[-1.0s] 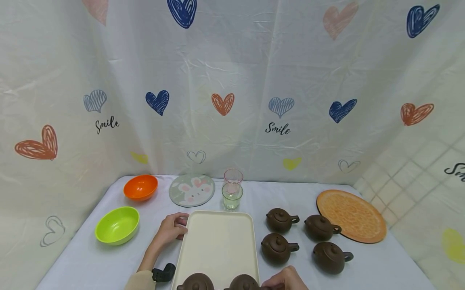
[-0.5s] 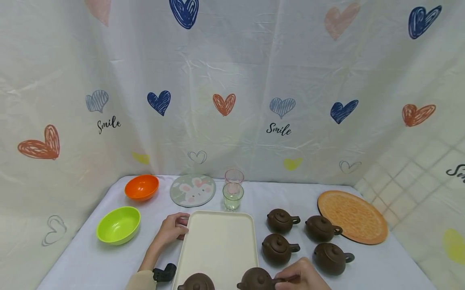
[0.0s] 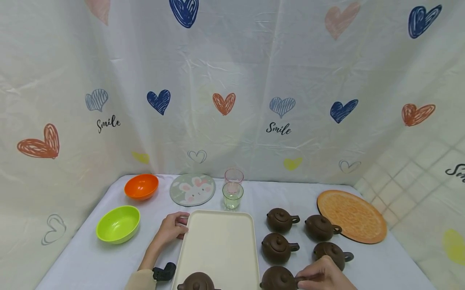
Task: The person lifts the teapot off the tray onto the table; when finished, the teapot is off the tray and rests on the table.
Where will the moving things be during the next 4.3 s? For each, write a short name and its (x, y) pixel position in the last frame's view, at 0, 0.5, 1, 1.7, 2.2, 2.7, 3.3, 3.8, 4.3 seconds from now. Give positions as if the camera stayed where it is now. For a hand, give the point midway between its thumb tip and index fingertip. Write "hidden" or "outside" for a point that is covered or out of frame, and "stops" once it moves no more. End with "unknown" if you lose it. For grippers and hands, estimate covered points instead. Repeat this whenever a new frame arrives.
brown clay teapot: (278, 281) (308, 283) (327, 284) hidden hidden (340, 286) stops
right hand: (303, 281) (334, 285) outside unknown

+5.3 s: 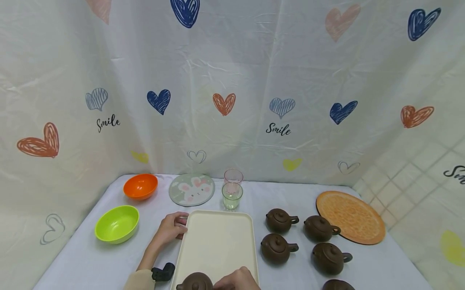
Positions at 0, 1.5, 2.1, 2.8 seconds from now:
brown clay teapot: (196, 283) (209, 272) (252, 271) (277, 281)
right hand: outside (232, 274) (276, 270) (302, 285)

